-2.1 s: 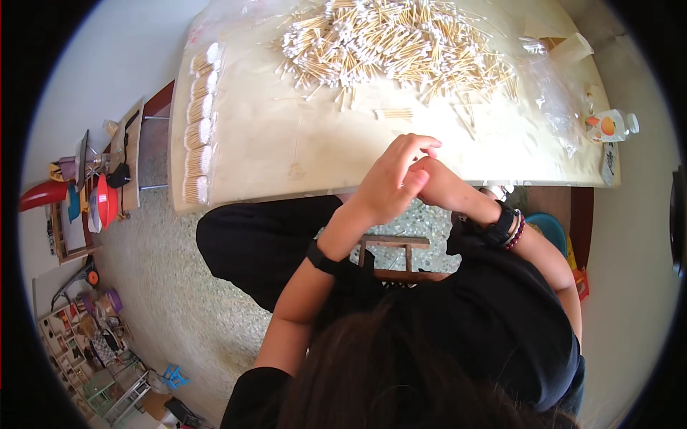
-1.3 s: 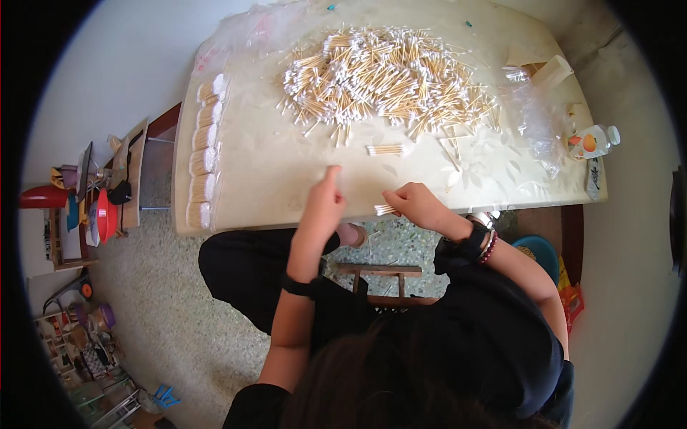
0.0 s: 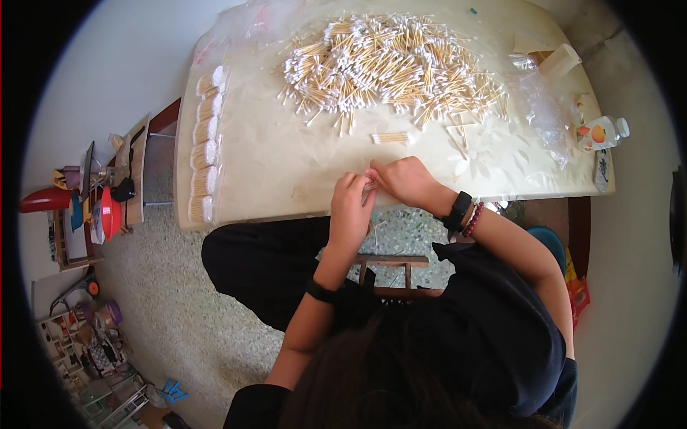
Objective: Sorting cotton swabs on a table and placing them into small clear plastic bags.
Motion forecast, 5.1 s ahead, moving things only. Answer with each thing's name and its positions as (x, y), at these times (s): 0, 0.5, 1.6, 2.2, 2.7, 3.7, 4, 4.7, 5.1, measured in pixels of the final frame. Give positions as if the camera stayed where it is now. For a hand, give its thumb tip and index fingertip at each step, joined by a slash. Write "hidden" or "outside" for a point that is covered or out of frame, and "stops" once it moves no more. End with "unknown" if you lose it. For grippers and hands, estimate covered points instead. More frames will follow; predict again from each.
small clear plastic bag: (365, 182) (366, 176) (369, 185) (362, 183) (365, 183) (290, 164) (287, 164) (282, 165) (282, 165)
small bundle of cotton swabs: (375, 184) (380, 182) (372, 192) (363, 191) (364, 194) (272, 182) (275, 181) (281, 177) (281, 177)
black cable: hidden hidden hidden hidden hidden hidden hidden (233, 350) (280, 402)
left hand: (373, 191)/(369, 184) (373, 190)/(370, 183) (366, 197)/(367, 185) (365, 196)/(363, 185) (364, 198)/(366, 187) (312, 147)/(308, 134) (342, 96)/(337, 86) (238, 333)/(237, 297) outside/(267, 415)
right hand: (369, 175)/(383, 174) (399, 182)/(390, 173) (383, 189)/(381, 186) (372, 191)/(373, 189) (372, 199)/(366, 202) (401, 138)/(390, 129) (407, 81)/(397, 76) (403, 87)/(399, 78) (401, 102)/(395, 92)

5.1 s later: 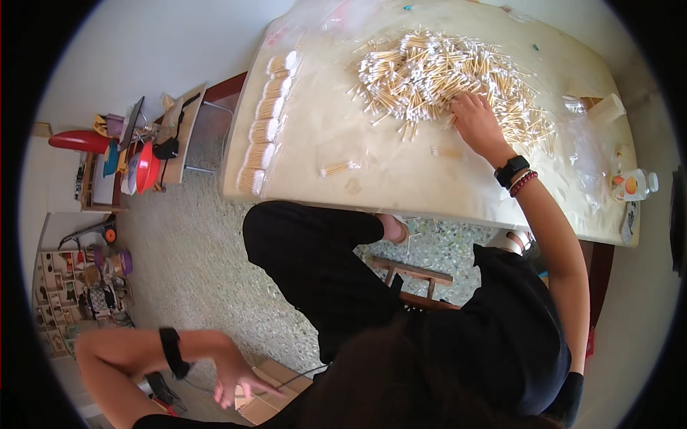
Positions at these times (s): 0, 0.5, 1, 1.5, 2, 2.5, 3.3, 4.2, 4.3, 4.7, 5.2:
black cable: (281, 384) (279, 424) (275, 387) (273, 348) (273, 308) (240, 294) (297, 316) (297, 316) (297, 316) (297, 316) hidden
handful of cotton swabs: hidden hidden hidden hidden hidden hidden (462, 107) (462, 116) (475, 105) (490, 103) (445, 155)
left hand: (227, 403)/(263, 394) (291, 357)/(267, 317) (301, 380)/(298, 371) (251, 364)/(246, 355) (211, 221)/(210, 221) (181, 193)/(180, 190) (371, 150)/(367, 135) (445, 118)/(453, 109) (461, 104)/(467, 100) (484, 113)/(495, 95) (442, 166)/(444, 147)
right hand: (458, 119)/(455, 109) (462, 108)/(456, 97) (468, 117)/(463, 104) (463, 115)/(461, 104) (465, 117)/(462, 107) (462, 117)/(460, 107) (469, 115)/(464, 104) (461, 121)/(454, 114) (475, 110)/(469, 102) (499, 103)/(484, 96) (453, 156)/(455, 165)

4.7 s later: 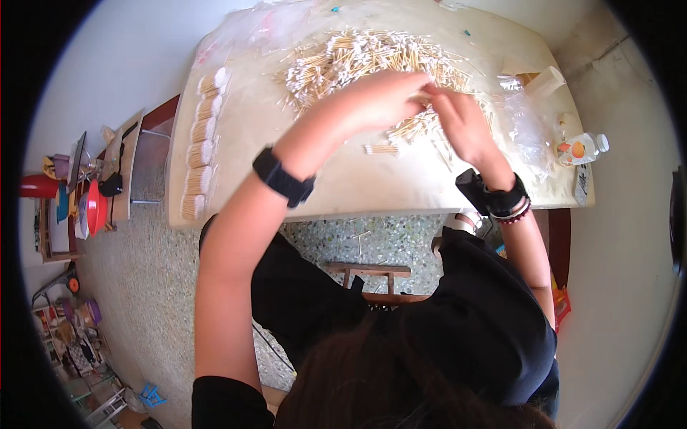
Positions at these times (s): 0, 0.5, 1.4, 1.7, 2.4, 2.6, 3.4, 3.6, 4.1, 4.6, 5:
handful of cotton swabs: (427, 97) (387, 154) (388, 167) (387, 164) (391, 163) (394, 158) (399, 163) (394, 161) (393, 165) (391, 171) (391, 172)
left hand: (421, 107)/(432, 89) (386, 164)/(386, 145) (380, 160)/(383, 149) (375, 151)/(380, 132) (388, 185)/(390, 151) (392, 175)/(389, 139) (396, 182)/(390, 150) (389, 177)/(381, 140) (388, 181)/(385, 149) (382, 181)/(387, 162) (388, 195)/(385, 163)
right hand: (436, 96)/(421, 91) (396, 153)/(399, 162) (402, 179)/(396, 150) (396, 199)/(397, 163) unknown

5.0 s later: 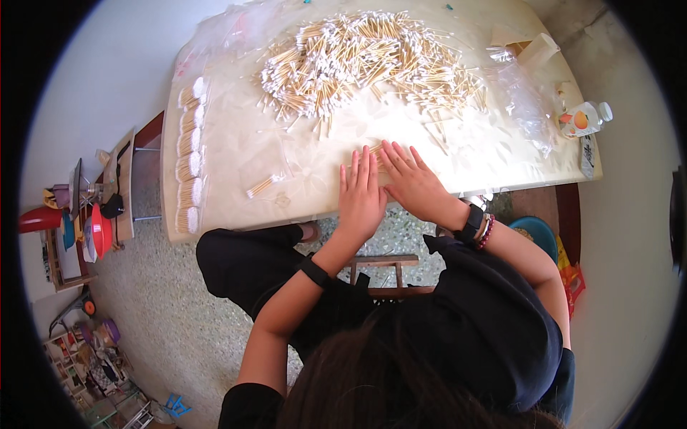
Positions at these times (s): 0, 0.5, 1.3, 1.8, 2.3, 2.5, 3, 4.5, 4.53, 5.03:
left hand: (379, 187)/(371, 154) (374, 172)/(370, 140) (376, 163)/(366, 131) (358, 145)/(343, 121) (337, 131)/(341, 116) (337, 132)/(344, 117) (350, 140)/(350, 121) (387, 175)/(365, 143) (387, 175)/(365, 143) (394, 193)/(372, 160)
right hand: (385, 188)/(382, 152) (380, 183)/(382, 141) (376, 170)/(379, 123) (392, 148)/(394, 112) (394, 125)/(388, 107) (402, 132)/(397, 114) (390, 138)/(391, 114) unknown

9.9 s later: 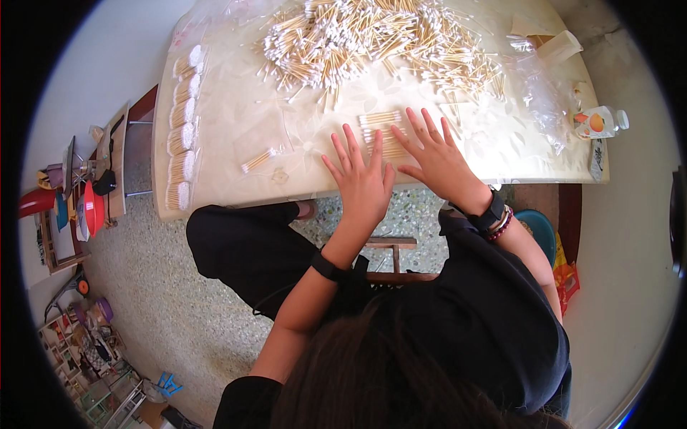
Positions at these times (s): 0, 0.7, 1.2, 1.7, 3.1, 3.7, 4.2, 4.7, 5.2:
handful of cotton swabs: (383, 134) (386, 138) (388, 138) (387, 142) (390, 146) stops

